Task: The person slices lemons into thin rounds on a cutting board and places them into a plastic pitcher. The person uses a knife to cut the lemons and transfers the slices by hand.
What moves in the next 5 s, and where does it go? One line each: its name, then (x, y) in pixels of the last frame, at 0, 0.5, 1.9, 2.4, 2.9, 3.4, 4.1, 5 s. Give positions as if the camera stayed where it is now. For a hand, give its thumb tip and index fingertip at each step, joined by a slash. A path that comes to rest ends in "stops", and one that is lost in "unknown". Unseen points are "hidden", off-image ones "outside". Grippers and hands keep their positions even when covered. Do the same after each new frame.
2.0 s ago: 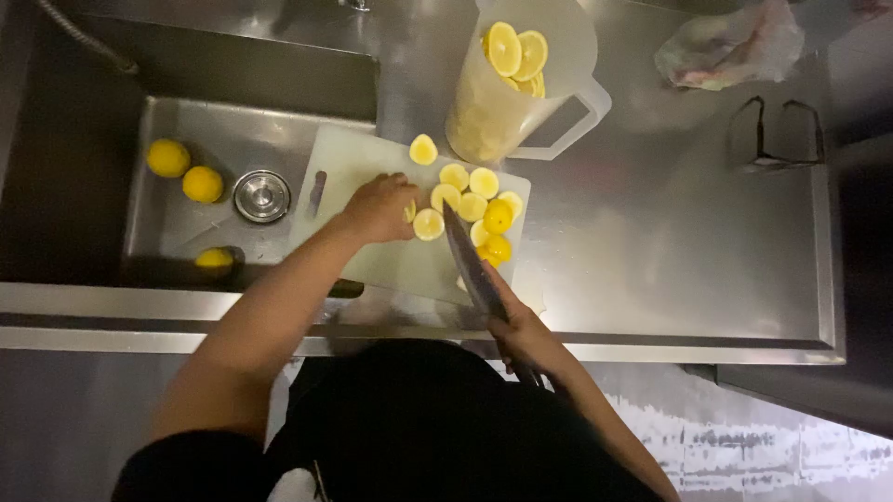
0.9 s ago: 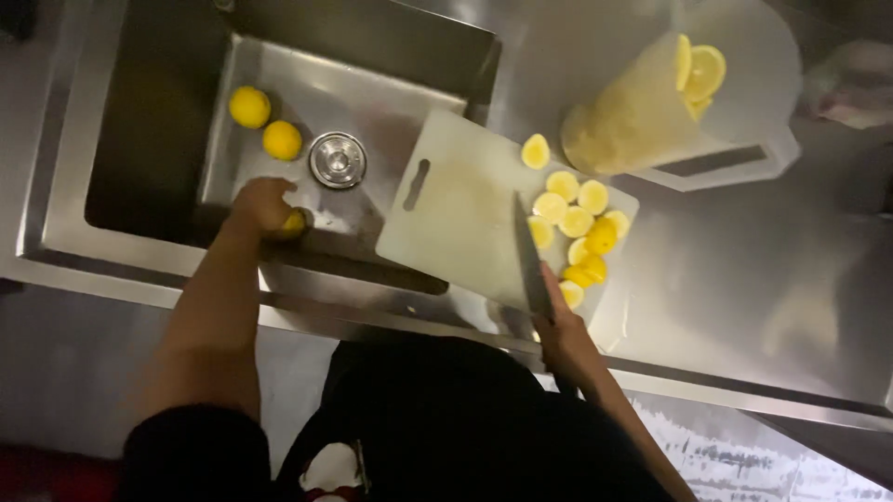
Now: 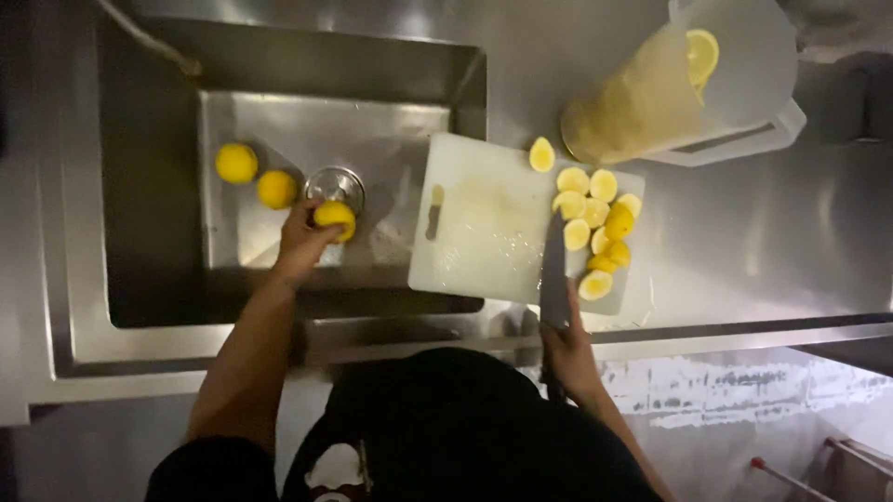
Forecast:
kitchen knife: (554, 301) (539, 295) (544, 257) (578, 289) (581, 274) (586, 307) (555, 273) (581, 302)
yellow lemon: (333, 219) (440, 268) (526, 257) (524, 258) stops
left hand: (343, 225)/(320, 200) (447, 289)/(431, 241) (530, 269)/(531, 247) (522, 271)/(530, 249) stops
right hand: (543, 325)/(568, 273) (546, 327)/(539, 273) (573, 308)/(551, 259) (603, 334)/(581, 288) (596, 313)/(580, 264) (616, 357)/(592, 311) (585, 324)/(564, 275) (608, 346)/(586, 301)

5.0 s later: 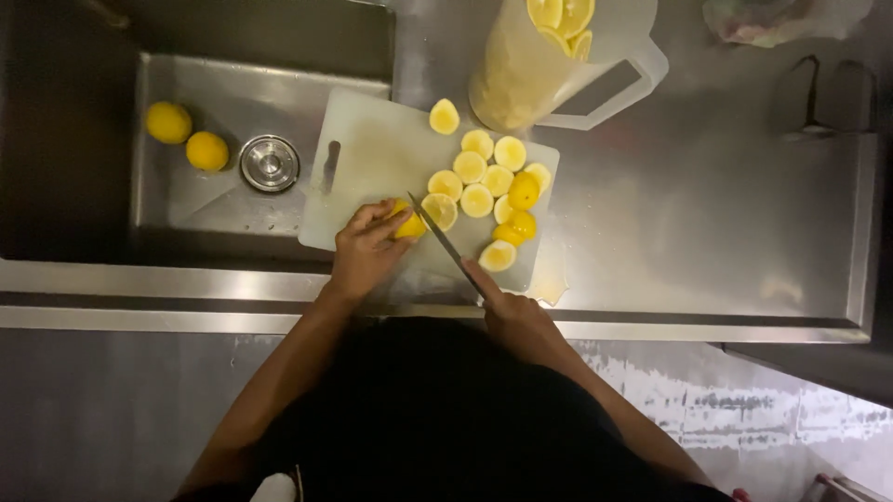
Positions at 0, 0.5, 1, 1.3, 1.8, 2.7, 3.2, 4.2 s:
kitchen knife: (462, 264) (454, 260) (424, 226) (438, 245) (455, 266) (456, 268) (419, 228) (422, 244)
right hand: (488, 312)/(466, 262) (483, 310)/(457, 261) (457, 273)/(431, 223) (460, 289)/(440, 239) (468, 294)/(451, 248) (483, 320)/(456, 269) (448, 276)/(424, 225) (441, 275)/(423, 230)

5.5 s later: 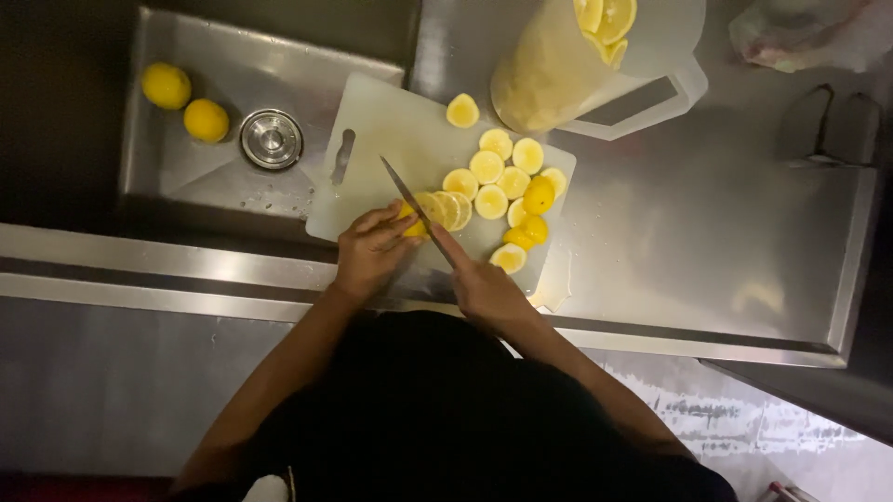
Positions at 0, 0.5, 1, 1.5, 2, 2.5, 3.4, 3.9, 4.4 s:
kitchen knife: (431, 229) (440, 245) (439, 250) (446, 261) (463, 277) (465, 279) (434, 247) (427, 239) (426, 239)
right hand: (456, 279)/(434, 223) (466, 293)/(445, 241) (461, 291)/(441, 242) (462, 297)/(443, 247) (490, 318)/(466, 279) (494, 332)/(471, 284) (461, 300)/(440, 244) (452, 288)/(433, 238) (446, 284)/(426, 231)

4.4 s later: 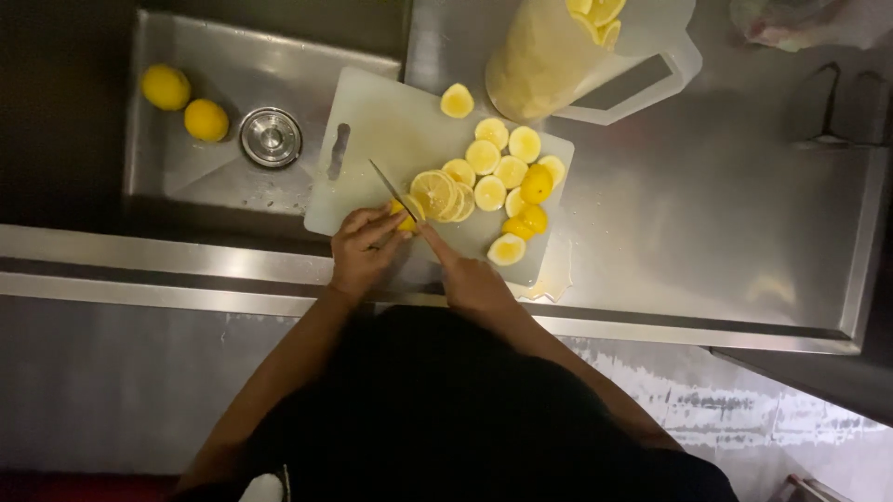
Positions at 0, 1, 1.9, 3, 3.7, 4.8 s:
kitchen knife: (421, 229) (441, 252) (425, 238) (421, 243) (449, 259) (432, 249)
right hand: (443, 273)/(422, 222) (466, 297)/(445, 242) (457, 287)/(430, 234) (444, 274)/(423, 228) (478, 304)/(452, 263) (453, 291)/(429, 239)

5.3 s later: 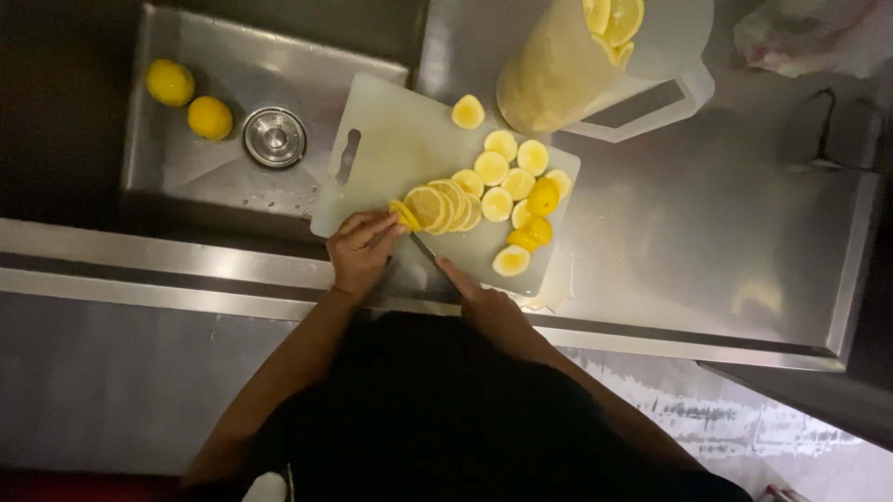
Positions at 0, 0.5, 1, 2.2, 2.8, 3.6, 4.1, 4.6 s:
kitchen knife: (434, 259) (427, 254) (521, 279) (681, 191) (596, 270) (569, 273) (533, 264) (463, 245)
yellow lemon: (399, 220) (410, 234) (467, 273) (467, 273) (459, 277) (503, 206) stops
stack of thin lemon slices: (440, 206) (440, 206) (439, 201) (646, 7) (613, 28) stops
pointed lemon end piece: (467, 112) (467, 112) (467, 112) (467, 112) (467, 112) (472, 110) (469, 133) (467, 154)
left hand: (402, 226)/(395, 214) (417, 246)/(414, 236) (473, 252)/(477, 233) (637, 84)/outside (459, 291)/(469, 277) (489, 169)/(505, 121) (463, 182)/(489, 140) (224, 138)/(203, 101)
right hand: (456, 304)/(434, 255) (447, 291)/(427, 237) (525, 311)/(531, 253) (673, 226)/(703, 137) (590, 301)/(611, 247) (561, 303)/(585, 245) (524, 292)/(549, 241) (450, 266)/(485, 224)

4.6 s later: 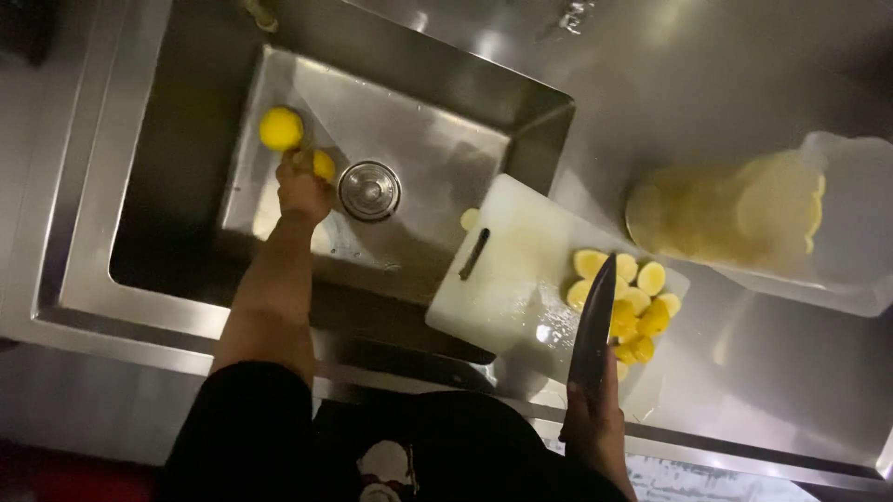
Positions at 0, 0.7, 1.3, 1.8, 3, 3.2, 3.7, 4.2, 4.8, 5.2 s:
kitchen knife: (587, 365) (557, 353) (578, 383) (581, 391) (576, 369) (602, 379) (578, 384) (559, 354) (564, 372) (592, 387)
yellow lemon: (318, 166) (361, 198) (547, 358) (558, 352) (552, 348) (551, 350) (549, 346) (542, 342) (543, 349) (498, 313)
round lemon end piece: hidden hidden hidden hidden (574, 318) (604, 327) (594, 317) (594, 317) (594, 317) hidden
round lemon slice: hidden hidden hidden hidden hidden hidden hidden hidden (568, 325) (598, 329)
left hand: (324, 184)/(308, 145) (369, 220)/(363, 176) (537, 366)/(549, 334) (544, 355)/(560, 331) (538, 354)/(550, 335) (538, 353)/(552, 338) (537, 351)/(548, 334) (535, 349)/(544, 332) (534, 354)/(539, 329) (487, 314)/(473, 279)
right hand: (575, 388)/(611, 346) (545, 384)/(575, 338) (586, 435)/(584, 386) (594, 440)/(586, 404) (592, 413)/(582, 359) (611, 440)/(612, 393) (598, 446)/(580, 392) (575, 416)/(570, 361) (578, 413)/(568, 360) (597, 444)/(600, 383)

